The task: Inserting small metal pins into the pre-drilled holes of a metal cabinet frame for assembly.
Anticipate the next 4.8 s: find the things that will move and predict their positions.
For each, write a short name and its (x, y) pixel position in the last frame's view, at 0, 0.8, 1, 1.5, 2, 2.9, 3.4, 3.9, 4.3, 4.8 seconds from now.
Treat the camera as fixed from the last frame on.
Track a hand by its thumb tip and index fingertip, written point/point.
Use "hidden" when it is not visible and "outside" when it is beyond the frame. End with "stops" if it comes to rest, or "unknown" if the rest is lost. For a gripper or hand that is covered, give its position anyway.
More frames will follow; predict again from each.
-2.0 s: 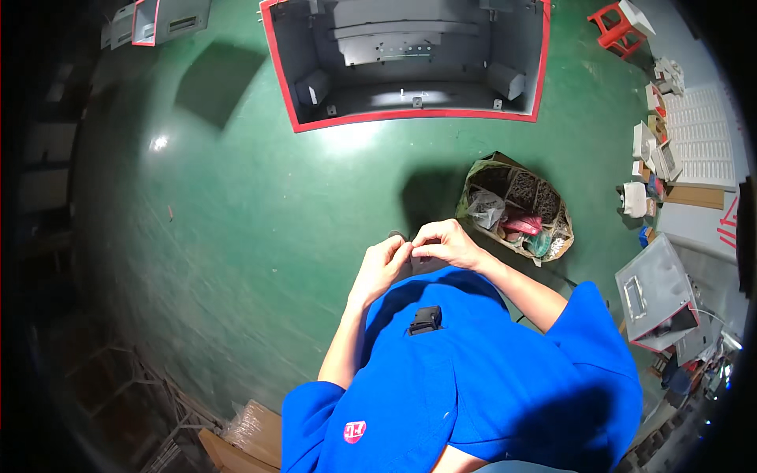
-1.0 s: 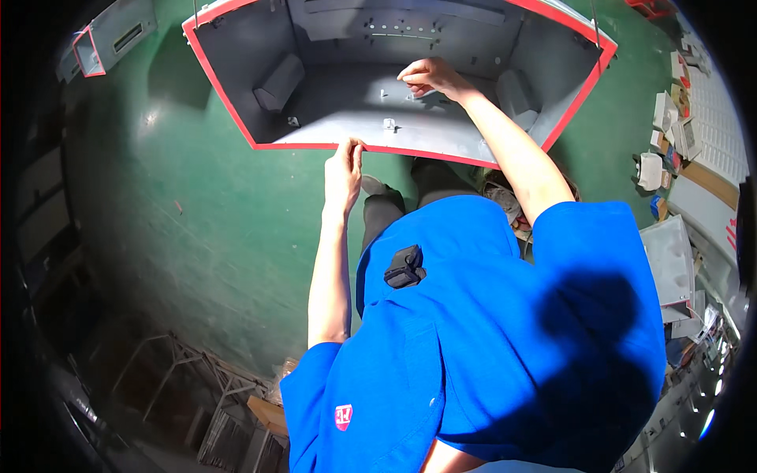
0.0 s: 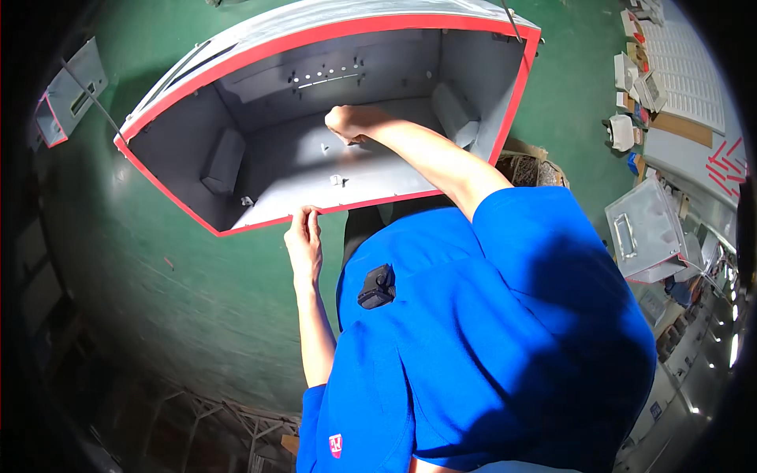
gray metal cabinet with red rim: (331, 118) (323, 135) (320, 135) (311, 132) (312, 143) (318, 86) stops
handful of small pins: hidden hidden hidden hidden hidden hidden hidden (538, 296) (559, 307) (579, 288)
left hand: (313, 212)/(316, 214) (316, 207)/(316, 204) (317, 204)/(317, 200) (322, 205)/(320, 197) (324, 205)/(320, 199) (319, 209)/(318, 195) (430, 239)/(433, 228) (550, 292)/(553, 287) (567, 301)/(570, 299) (590, 278)/(590, 282)
right hand: (341, 130)/(353, 140) (343, 108)/(338, 114) (335, 130)/(332, 136) (346, 107)/(349, 106) (347, 115)/(352, 117) (340, 131)/(343, 117) (438, 262)/(443, 253) (538, 300)/(548, 292) (561, 309)/(567, 300) (584, 299)/(586, 298)

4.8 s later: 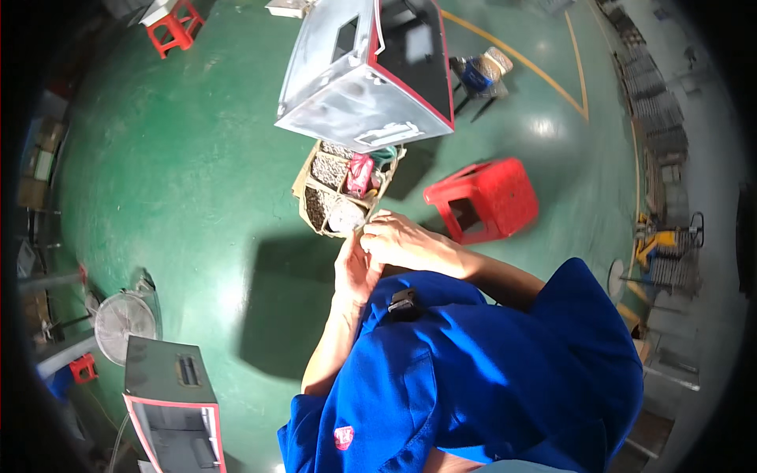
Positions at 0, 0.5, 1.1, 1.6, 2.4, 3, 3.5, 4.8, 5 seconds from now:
handful of small pins: (362, 254) (405, 208) (432, 199) (445, 187) (442, 166) (431, 149) (426, 142) hidden hidden
left hand: (352, 234)/(370, 224) (399, 188)/(420, 183) (420, 185)/(429, 179) (437, 169)/(449, 174) (443, 152)/(449, 164) (429, 134)/(437, 147) (425, 129)/(430, 140) (437, 108)/(434, 104) (421, 85)/(429, 81)
right hand: (374, 256)/(377, 249) (421, 206)/(418, 200) (451, 183)/(446, 181) (457, 166)/(457, 161) (457, 149)/(457, 145) (444, 137)/(442, 133) (438, 124)/(436, 123) (447, 93)/(446, 92) (441, 80)/(443, 78)

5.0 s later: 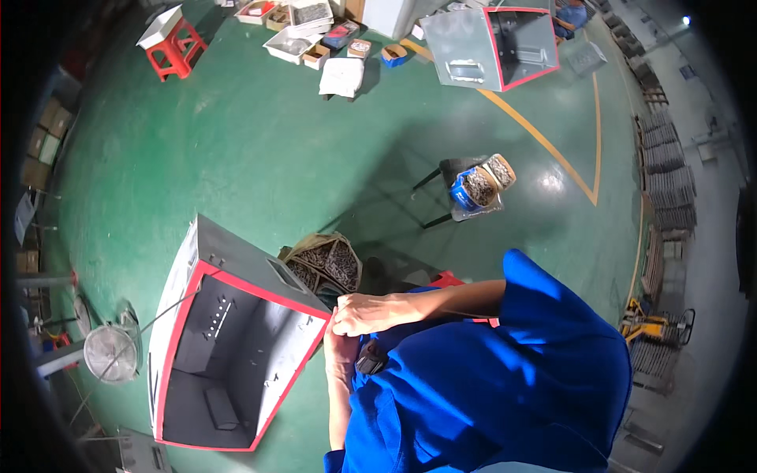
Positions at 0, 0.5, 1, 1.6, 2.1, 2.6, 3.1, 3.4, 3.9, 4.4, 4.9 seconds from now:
gray metal cabinet with red rim: (491, 47) (491, 47) (491, 47) (491, 47) (476, 64) (475, 58) (470, 70) (466, 84) (451, 101) (451, 101) (468, 100)
handful of small pins: hidden (351, 291) (407, 233) (482, 201) (448, 196) (441, 187) (433, 178) (440, 173) (446, 187) (440, 198) (395, 181)
small white pin: hidden (384, 269) (439, 197) hidden hidden hidden hidden hidden hidden hidden hidden
left hand: (334, 310)/(348, 302) (351, 282)/(357, 264) (365, 227)/(402, 193) (478, 185)/(475, 169) (437, 181)/(446, 166) unknown
right hand: (347, 337)/(354, 331) (386, 262)/(385, 259) (441, 193)/(432, 192) (466, 23)/(462, 19) (455, 21)/(454, 17) (451, 22)/(454, 22) (454, 38)/(452, 35) (440, 52)/(435, 47) (451, 181)/(439, 177) (424, 95)/(414, 92) (454, 91)/(447, 90)

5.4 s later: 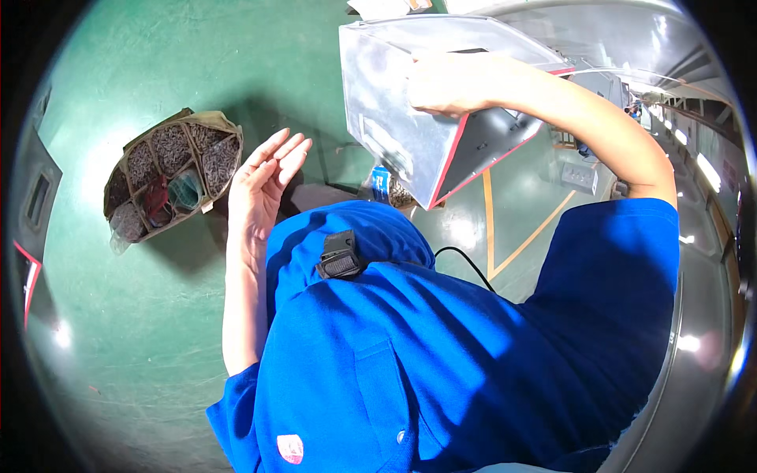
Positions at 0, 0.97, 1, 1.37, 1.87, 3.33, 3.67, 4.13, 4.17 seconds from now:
gray metal cabinet with red rim: (440, 112) (390, 95) (391, 90) (397, 78) (397, 78) (397, 78) (397, 78) (337, 109) (343, 108)
handful of small pins: (272, 173) (298, 217) (296, 214) (302, 217) (317, 206) (213, 226) (239, 229) (311, 209) (316, 207)
left hand: (275, 157)/(286, 133) (293, 196)/(308, 178) (292, 198)/(308, 180) (298, 203)/(315, 189) (317, 186)/(330, 189) (206, 206)/(219, 203) (237, 208)/(249, 207) (314, 181)/(321, 192) (316, 180)/(322, 192)
right hand: (437, 102)/(440, 97) (377, 86)/(331, 75) (369, 83)/(324, 68) (504, 88)/(503, 84) (347, 218)/(350, 209) (311, 263)/(311, 258) (320, 253)/(320, 250) (389, 225)/(387, 227) (393, 222)/(391, 224)

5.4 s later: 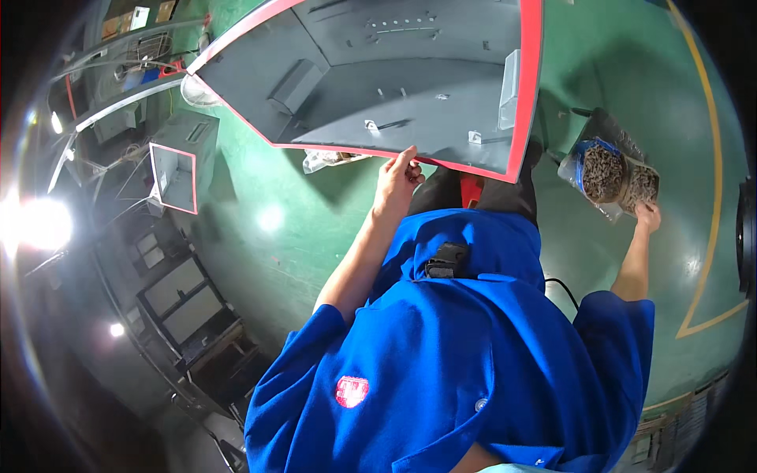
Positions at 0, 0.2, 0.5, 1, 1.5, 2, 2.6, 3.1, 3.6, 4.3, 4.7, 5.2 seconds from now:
gray metal cabinet with red rim: (378, 83) (371, 90) (371, 82) (398, 66) (401, 81) (394, 111) (362, 135) (342, 127) stops
handful of small pins: (409, 175) (410, 180) (407, 179) (403, 185) (404, 182) (407, 179) (414, 169) (442, 168) (452, 169) (492, 180) (505, 182) (509, 184)
left hand: (410, 149)/(410, 161) (412, 154)/(414, 165) (410, 157)/(410, 166) (406, 165)/(403, 176) (404, 161)/(402, 174) (410, 158)/(410, 173) (426, 159)/(430, 157) (448, 159)/(458, 153) (464, 164)/(473, 160) (501, 176)/(513, 180) (514, 177)/(526, 178) (524, 184)/(535, 184)
right hand: (640, 200)/(643, 200) (648, 202)/(651, 200) (664, 117)/(662, 113) outside (524, 8)/(528, 3) (536, 1)/(546, 6) (608, 129)/(604, 124) (550, 193)/(560, 198) (557, 205)/(560, 209) (544, 197)/(549, 201) (531, 178)/(533, 179) (521, 196)/(520, 184)

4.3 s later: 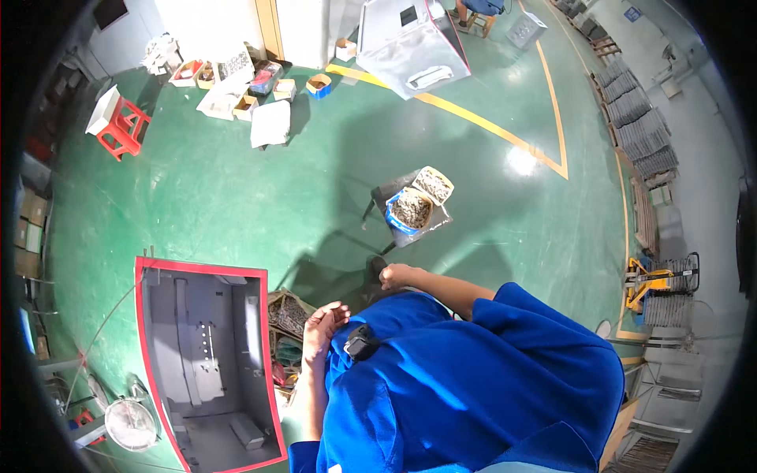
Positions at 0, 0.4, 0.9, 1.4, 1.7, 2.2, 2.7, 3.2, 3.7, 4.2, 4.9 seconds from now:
gray metal cabinet with red rim: (412, 47) (412, 47) (412, 47) (412, 47) (412, 47) (412, 47) (403, 62) (399, 73) (385, 76) (373, 80) (367, 92)
handful of small pins: (329, 322) (336, 312) (337, 309) (341, 303) (347, 289) (357, 272) (359, 272) (361, 270) (361, 267) (361, 262) (358, 261)
left hand: (329, 312)/(337, 305) (335, 303)/(342, 294) (342, 296)/(349, 288) (348, 293)/(351, 280) (331, 272)/(355, 267) (348, 255)/(359, 251) (357, 261)/(362, 252) (357, 258)/(360, 251) (354, 254)/(359, 249) stops
right hand: (381, 290)/(387, 287) (341, 288)/(344, 288) (350, 304)/(339, 299) (349, 301)/(344, 292) (354, 289)/(354, 282) (374, 234)/(373, 229) (450, 88)/(460, 72) (438, 111)/(448, 87) (403, 146)/(411, 109) (375, 168)/(366, 123) (410, 116)/(416, 109)

